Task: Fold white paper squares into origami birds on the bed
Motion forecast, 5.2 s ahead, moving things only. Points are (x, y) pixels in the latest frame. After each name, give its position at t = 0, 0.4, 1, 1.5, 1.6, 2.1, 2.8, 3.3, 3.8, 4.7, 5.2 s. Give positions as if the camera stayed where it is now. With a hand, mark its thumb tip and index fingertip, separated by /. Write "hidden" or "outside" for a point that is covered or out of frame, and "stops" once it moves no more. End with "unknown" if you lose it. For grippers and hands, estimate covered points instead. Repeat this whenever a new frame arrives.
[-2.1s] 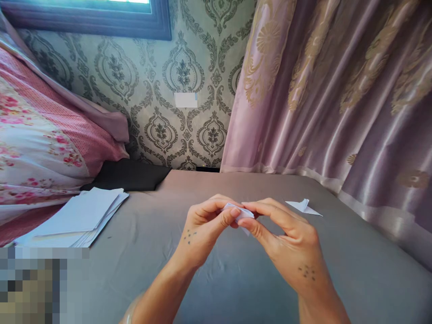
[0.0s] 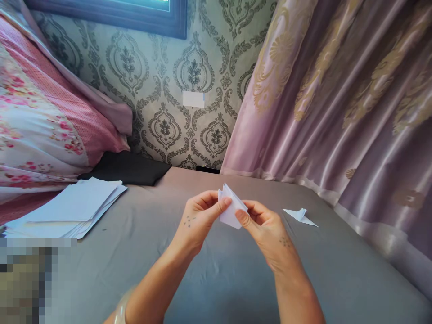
partly folded white origami paper: (232, 207) (230, 210) (233, 213) (254, 228) (263, 237) (270, 255) (237, 276) (215, 262) (212, 267) (211, 281) (209, 269)
left hand: (232, 198)/(231, 202) (238, 202)/(237, 207) (243, 210)/(236, 207) (258, 242)/(262, 241) (263, 254)/(270, 255) (273, 274)/(278, 279) (243, 315)/(229, 313) (211, 254)/(208, 252) (216, 254)/(211, 256) (221, 266)/(219, 258) (211, 246)/(213, 266)
right hand: (235, 211)/(233, 209) (237, 210)/(236, 215) (236, 213)/(232, 214) (252, 232)/(247, 228) (257, 238)/(252, 238) (269, 264)/(263, 261) (234, 291)/(227, 276) (216, 261)/(214, 250) (215, 267)/(212, 270) (213, 276)/(214, 291) (212, 271)/(209, 285)

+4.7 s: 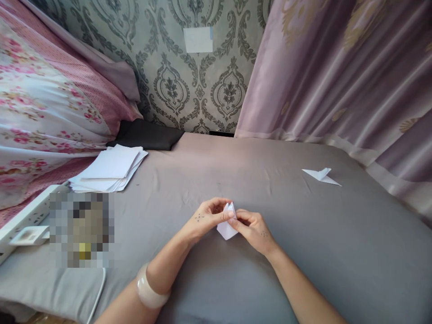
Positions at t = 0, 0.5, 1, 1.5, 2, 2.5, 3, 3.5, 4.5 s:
partly folded white origami paper: (227, 222) (226, 214) (232, 207) (234, 201) (234, 202) (234, 202) (234, 202) (235, 207) (238, 211)
left hand: (236, 212)/(234, 207) (227, 197)/(229, 212) (233, 206)/(229, 206) (223, 199)/(225, 198) (226, 207)/(228, 203) (226, 206)/(228, 207) (225, 208)/(230, 212) (229, 208)/(227, 214) (235, 208)/(230, 208)
right hand: (229, 219)/(231, 229) (228, 216)/(226, 225) (237, 208)/(231, 214) (245, 208)/(244, 202) (241, 207)/(240, 203) (241, 209)/(239, 210) (244, 212)/(235, 212) (245, 214)/(238, 215) (244, 210)/(241, 202)

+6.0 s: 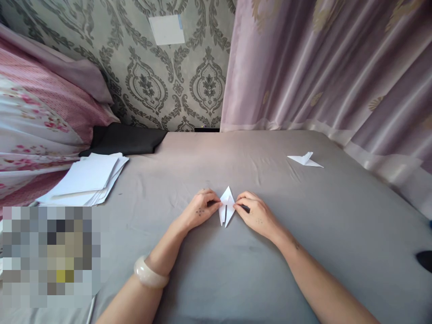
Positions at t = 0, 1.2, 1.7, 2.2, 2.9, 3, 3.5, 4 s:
left hand: (222, 203)/(222, 206) (221, 201)/(221, 204) (221, 200)/(220, 204) (220, 203)/(218, 205) (223, 211)/(227, 210) (221, 210)/(226, 210) (208, 202)/(220, 201) (220, 196)/(222, 203)
right hand: (236, 205)/(235, 210) (238, 195)/(236, 208) (234, 204)/(235, 208) (233, 204)/(236, 209) (234, 213)/(226, 211) (235, 213)/(227, 211) (245, 211)/(235, 214) (233, 204)/(232, 205)

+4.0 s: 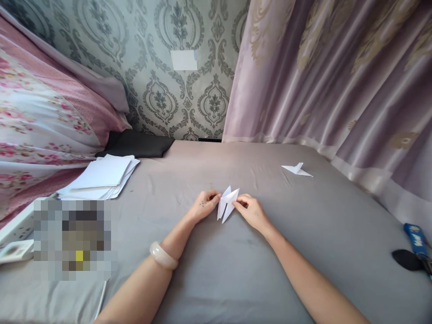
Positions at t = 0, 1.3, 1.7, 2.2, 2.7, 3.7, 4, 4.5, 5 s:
partly folded white origami paper: (227, 203) (232, 206) (230, 203) (229, 203) (230, 205) (214, 197) stops
left hand: (223, 194)/(224, 201) (233, 209)/(230, 209) (232, 205)/(227, 200) (230, 203)/(227, 202) (231, 203)/(229, 205) (216, 190)/(216, 196) stops
right hand: (234, 202)/(232, 204) (236, 203)/(232, 201) (233, 203)/(233, 206) (231, 206)/(228, 205) (232, 203)/(231, 203) (221, 216)/(222, 213) (221, 213)/(221, 209) (223, 212)/(219, 212) (219, 213)/(215, 213)

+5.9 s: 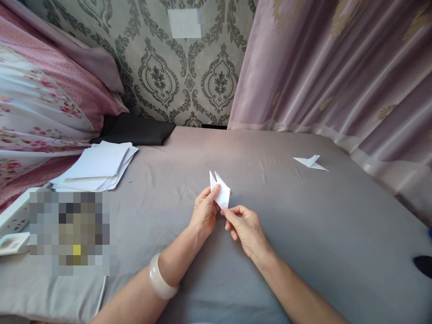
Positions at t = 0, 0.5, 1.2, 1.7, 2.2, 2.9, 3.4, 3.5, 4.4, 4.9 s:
partly folded white origami paper: (221, 192) (221, 192) (228, 195) (231, 199) (237, 201) (232, 212) (236, 216) (236, 216) (233, 196) (235, 195)
left hand: (221, 184)/(223, 188) (222, 184)/(224, 189) (230, 188)/(230, 194) (232, 189)/(235, 195) (231, 187)/(239, 196) (231, 201)/(232, 200) (233, 205)/(237, 205) (234, 206)/(238, 205) (229, 188)/(230, 187) (237, 200)/(235, 193)
right hand: (224, 207)/(226, 215) (223, 208)/(223, 216) (231, 203)/(230, 220) (232, 205)/(233, 222) (239, 200)/(241, 214) (242, 211)/(231, 208) (241, 202)/(239, 209) (241, 202)/(239, 208) (236, 203)/(240, 202) (236, 205)/(232, 213)

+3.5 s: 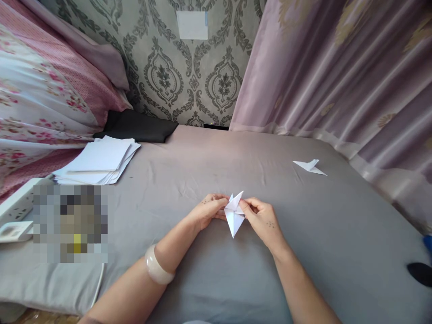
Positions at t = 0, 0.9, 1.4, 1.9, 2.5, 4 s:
partly folded white origami paper: (234, 214) (232, 194) (234, 194) (238, 196) (239, 208) (237, 203)
left hand: (232, 205)/(236, 204) (228, 187)/(229, 186) (236, 198)/(234, 192) (240, 203)/(239, 200) (244, 204)/(244, 207) (234, 197)/(233, 194)
right hand: (240, 201)/(237, 207) (235, 202)/(238, 201) (235, 203)/(231, 211) (245, 202)/(248, 199) (247, 202)/(250, 201) (244, 199)/(243, 195)

